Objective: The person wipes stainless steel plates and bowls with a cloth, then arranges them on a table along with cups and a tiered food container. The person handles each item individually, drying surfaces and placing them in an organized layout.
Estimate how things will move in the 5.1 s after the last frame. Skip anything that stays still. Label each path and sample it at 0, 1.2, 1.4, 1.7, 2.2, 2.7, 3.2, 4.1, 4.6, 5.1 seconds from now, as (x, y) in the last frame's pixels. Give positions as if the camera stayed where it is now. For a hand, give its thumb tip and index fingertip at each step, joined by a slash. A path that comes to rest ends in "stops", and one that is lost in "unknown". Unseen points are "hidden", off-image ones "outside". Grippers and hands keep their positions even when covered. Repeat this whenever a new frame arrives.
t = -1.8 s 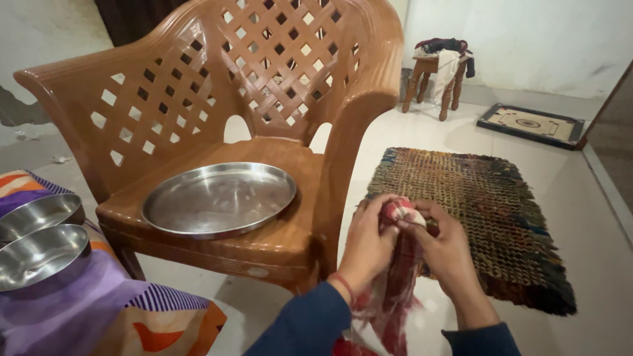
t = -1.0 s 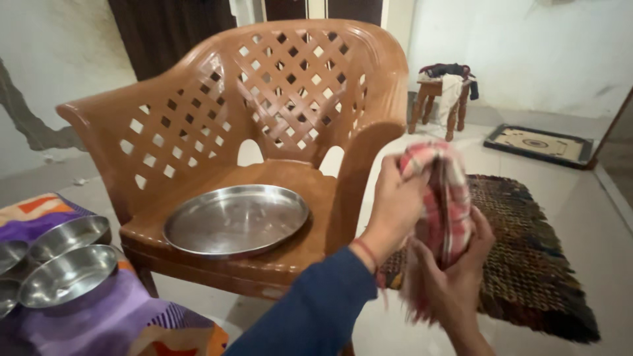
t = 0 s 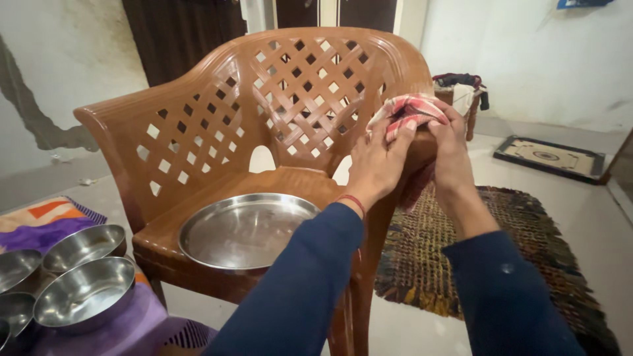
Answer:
left hand: (408, 132)/(386, 117) outside outside outside outside outside outside outside outside outside
right hand: (437, 121)/(432, 101) outside outside outside outside (35, 319)/(28, 315) (35, 320)/(25, 319) outside outside outside

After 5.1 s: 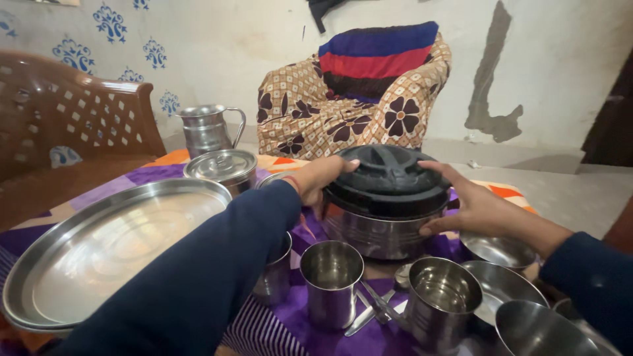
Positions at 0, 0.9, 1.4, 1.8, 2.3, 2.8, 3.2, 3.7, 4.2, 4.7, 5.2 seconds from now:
steel casserole with black lid: (386, 200) (372, 190) stops
steel mug: (542, 332) (542, 332) outside outside (507, 347) (491, 336) (474, 298) stops
left hand: (358, 162)/(358, 174) outside/(449, 281) (455, 340)/(450, 273) (421, 326)/(471, 282) (466, 344)/(476, 282) (455, 334)/(481, 282) (442, 314)/(464, 269) (461, 314)/(485, 271) (436, 295)/(453, 248) (428, 288)/(445, 243) (417, 283)/(443, 242)
right hand: (422, 233)/(418, 164) outside outside outside outside outside outside/(531, 321) outside/(558, 313) (512, 354)/(548, 282) (496, 331)/(513, 268) (485, 333)/(504, 273)

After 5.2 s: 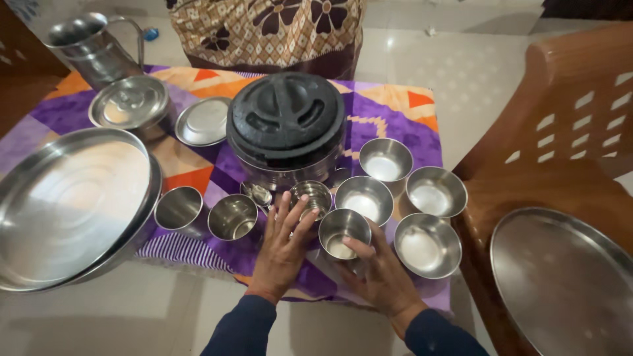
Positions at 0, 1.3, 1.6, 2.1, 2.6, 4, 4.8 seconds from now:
small steel bowl: (386, 160) (386, 160) (386, 160) (387, 153) (382, 170) (226, 125) (226, 110)
small steel bowl: (436, 192) (439, 194) (472, 184) (441, 245) (441, 245) hidden hidden
left hand: (301, 234)/(318, 207) (394, 232)/(390, 227) (399, 222)/(400, 224) (416, 174)/(418, 177) (411, 184)/(416, 163) (197, 137)/(205, 139) (219, 116)/(222, 113)
right hand: (340, 266)/(347, 238) (476, 229)/(453, 208) (493, 226)/(478, 213) (461, 278)/(447, 268) (445, 260)/(455, 240) (277, 127)/(269, 109) (317, 150)/(306, 125)

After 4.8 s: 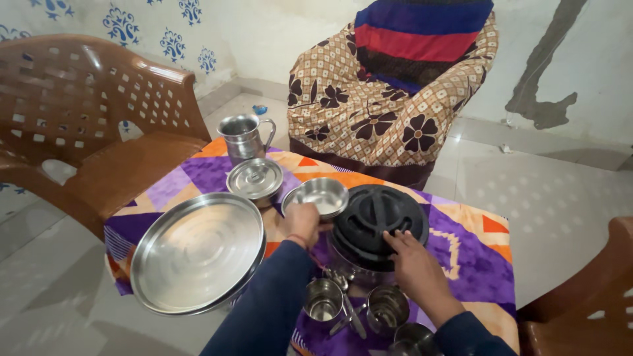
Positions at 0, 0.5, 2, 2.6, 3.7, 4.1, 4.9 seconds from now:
round steel plate: outside outside outside outside (527, 297) (492, 272) (486, 277)
small steel bowl: (320, 199) (353, 197) (263, 184) stops
left hand: (317, 204)/(319, 202) (340, 201)/(342, 197) (345, 189)/(345, 184) outside (489, 249)/(513, 276) (446, 255)/(441, 251) (439, 271)/(452, 253)
right hand: (394, 256)/(388, 232) (397, 258)/(386, 237) (376, 228)/(379, 214) outside (551, 336)/(564, 320) (479, 304)/(480, 292) (451, 312)/(455, 302)

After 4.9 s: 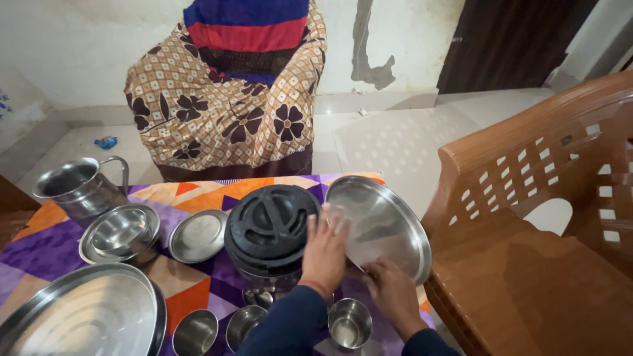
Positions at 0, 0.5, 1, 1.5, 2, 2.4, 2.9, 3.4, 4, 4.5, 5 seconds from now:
round steel plate: (379, 229) (381, 227) (384, 228) (383, 228) (390, 239) (389, 245) stops
left hand: (341, 244)/(346, 222) (357, 255)/(354, 255) (355, 250)/(351, 254) (354, 255)/(355, 255) (329, 239)/(329, 216) (299, 231)/(278, 210) (252, 244)/(235, 240) (252, 245)/(235, 236) (259, 246)/(218, 232) (320, 240)/(311, 215) (319, 244)/(325, 219)
right hand: (363, 276)/(363, 266) (419, 234)/(429, 213) (448, 175)/(453, 173) (384, 281)/(377, 261) (386, 295)/(371, 283) (341, 259)/(347, 240) (307, 217)/(326, 219) (298, 225)/(317, 213) (301, 227)/(311, 225) (361, 265)/(360, 260) (342, 283)/(335, 271)

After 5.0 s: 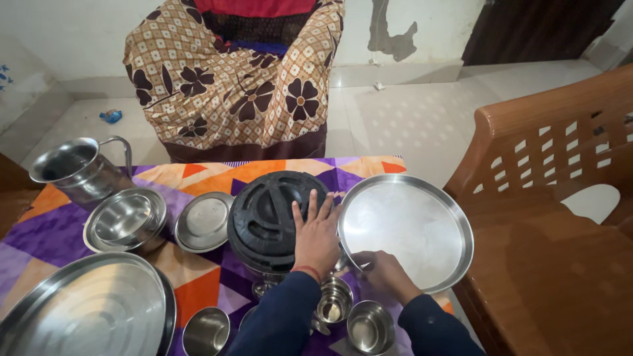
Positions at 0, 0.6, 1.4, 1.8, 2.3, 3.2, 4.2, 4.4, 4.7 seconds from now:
round steel plate: (405, 233) (402, 235) (405, 243) (389, 229) (389, 229) (389, 229) hidden hidden hidden
large steel plate with ring pattern: (84, 311) (84, 311) (84, 311) (84, 311) (84, 311) outside (65, 355) (15, 344) outside
left hand: (332, 232)/(340, 205) (335, 228)/(339, 207) (339, 239)/(341, 212) (253, 255)/(250, 231) (174, 278)/(161, 259) (62, 355)/(9, 355) outside outside outside
right hand: (356, 273)/(349, 260) (448, 271)/(456, 281) (416, 250)/(455, 228) (255, 261)/(259, 252) (182, 273)/(182, 255) (152, 308)/(165, 285) (104, 292)/(117, 278) (63, 273)/(70, 257) (49, 253)/(62, 235)

